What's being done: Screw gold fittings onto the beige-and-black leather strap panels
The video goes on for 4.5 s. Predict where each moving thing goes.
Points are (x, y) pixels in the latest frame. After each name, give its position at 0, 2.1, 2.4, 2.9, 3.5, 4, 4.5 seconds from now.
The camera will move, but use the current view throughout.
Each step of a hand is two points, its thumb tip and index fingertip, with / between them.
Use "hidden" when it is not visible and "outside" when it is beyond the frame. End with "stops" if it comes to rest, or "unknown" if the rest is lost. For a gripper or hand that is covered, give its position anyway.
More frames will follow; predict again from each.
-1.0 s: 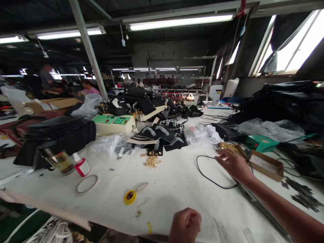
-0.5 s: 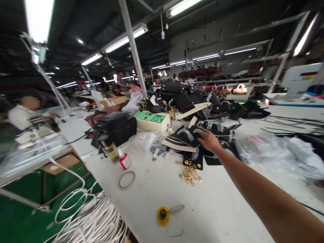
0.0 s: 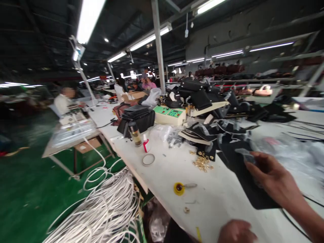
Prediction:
beige-and-black leather panel: (248, 174) hidden outside outside outside outside outside
small gold fitting: hidden hidden (212, 177) (223, 189) (249, 216) outside outside
right hand: (250, 164)/(251, 157) (215, 170)/(215, 170) (211, 179)/(211, 177) (190, 212)/(191, 214) (249, 223)/(248, 214) outside outside

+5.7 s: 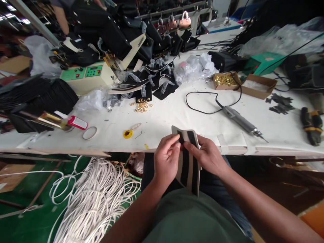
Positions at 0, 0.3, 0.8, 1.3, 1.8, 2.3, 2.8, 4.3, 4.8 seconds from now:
beige-and-black leather panel: (188, 162) (190, 159) (189, 150) (188, 153) (190, 140) (189, 138) (185, 139) (188, 140) (189, 140)
left hand: (179, 144)/(179, 136) (184, 136)/(175, 124) (185, 133)/(182, 131) (186, 131)/(182, 129) (186, 129)/(185, 126) (184, 129)/(183, 122) (186, 130)/(187, 127) (187, 132)/(188, 128) (187, 133)/(187, 128)
right hand: (185, 143)/(184, 148) (191, 137)/(188, 141) (190, 134)/(187, 136) (189, 133)/(191, 135) (190, 130)/(193, 132) (190, 130)/(193, 133) (189, 129)/(192, 131) (246, 102)/(250, 105) (244, 106)/(247, 107)

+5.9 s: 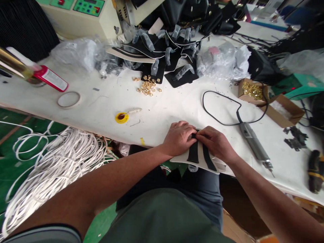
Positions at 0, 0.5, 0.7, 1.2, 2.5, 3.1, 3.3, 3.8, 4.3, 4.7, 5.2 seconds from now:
gray corded electric screwdriver: (256, 145) (256, 145) (256, 145) (256, 145) (254, 110) (237, 115) (235, 116) (233, 118) (232, 118) (233, 121) (244, 111)
right hand: (197, 136)/(196, 138) (196, 135)/(197, 137) (196, 135)/(197, 137) (196, 135)/(198, 137) (228, 111)/(226, 122) (209, 117)/(209, 124) unknown

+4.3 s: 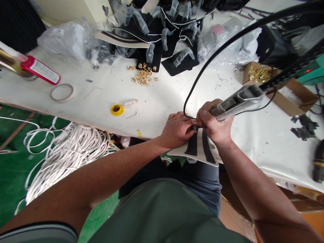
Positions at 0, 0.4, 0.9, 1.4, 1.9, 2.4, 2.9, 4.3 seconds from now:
beige-and-black leather panel: (195, 145) (194, 145) (195, 138) (212, 139) (214, 134) (218, 120) (213, 118) (213, 118)
gray corded electric screwdriver: (233, 105) (233, 109) (242, 96) (250, 122) (249, 126) stops
small white-handled pick tool: (130, 103) (130, 103) (130, 103) (130, 103) (130, 103) (130, 103) (130, 103) (127, 109)
small gold fitting: hidden hidden hidden hidden hidden hidden (148, 86) (123, 129)
left hand: (195, 131)/(196, 127) (196, 131)/(197, 126) (195, 133)/(196, 127) (196, 132)/(188, 119) (180, 127)/(182, 123) (183, 139)/(188, 134) (148, 116)/(148, 109) (125, 130)/(125, 129)
right hand: (200, 112)/(208, 119) (202, 112)/(209, 119) (222, 99)/(216, 112) (245, 125)/(248, 119) (266, 102)/(262, 93) (152, 84)/(156, 79) (147, 85)/(150, 92) (118, 111)/(119, 110)

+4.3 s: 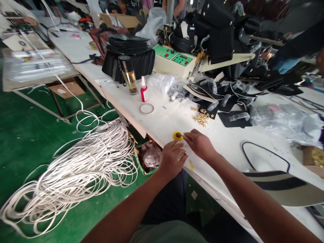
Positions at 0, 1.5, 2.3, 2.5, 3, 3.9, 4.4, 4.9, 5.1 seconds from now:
small white-handled pick tool: (186, 136) (200, 146) (198, 147) (196, 147) (191, 137) (191, 138) (191, 134) stops
small gold fitting: (184, 153) (185, 149) (185, 150) (185, 151) (185, 151) (184, 147) (235, 174) (299, 217) outside
left hand: (185, 155)/(187, 154) (185, 151)/(185, 149) (186, 152)/(185, 151) (187, 152)/(186, 151) (186, 153)/(186, 152) (184, 150)/(184, 148) (233, 177)/(224, 174) (305, 224)/(276, 217) outside/(294, 231)
right hand: (185, 137)/(183, 136) (197, 144)/(197, 146) (192, 147)/(193, 147) (191, 148)/(192, 148) (190, 140)/(189, 135) (190, 138)/(191, 129) (244, 183)/(236, 178) outside/(293, 215) outside/(320, 231)

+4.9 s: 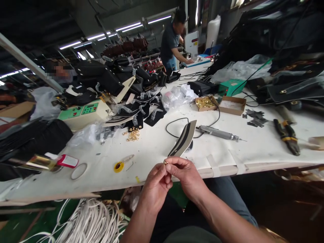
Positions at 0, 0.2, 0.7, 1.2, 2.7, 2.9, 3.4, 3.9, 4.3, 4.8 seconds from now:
beige-and-black leather panel: (183, 140) (183, 140) (183, 141) (182, 158) (188, 160) (190, 159) (186, 161) (192, 164) (196, 192) (189, 192)
small gold fitting: (165, 163) (174, 159) (191, 118) (207, 157) (191, 164) (192, 166) (190, 166) hidden hidden hidden
left hand: (165, 165)/(166, 172) (176, 164)/(173, 171) (210, 171)/(213, 173) (206, 184)/(206, 180) (186, 170)/(188, 166) (188, 172)/(191, 167) (187, 176)/(192, 167) (199, 189)/(192, 166) (188, 172)/(187, 163) (176, 172)/(173, 164)
right hand: (167, 166)/(164, 165) (178, 159)/(174, 160) (191, 119)/(191, 121) (209, 160)/(207, 158) (195, 168)/(194, 170) (196, 169)/(194, 169) (193, 168)/(194, 170) (193, 189)/(192, 175) (195, 163)/(193, 167) (177, 164)/(179, 168)

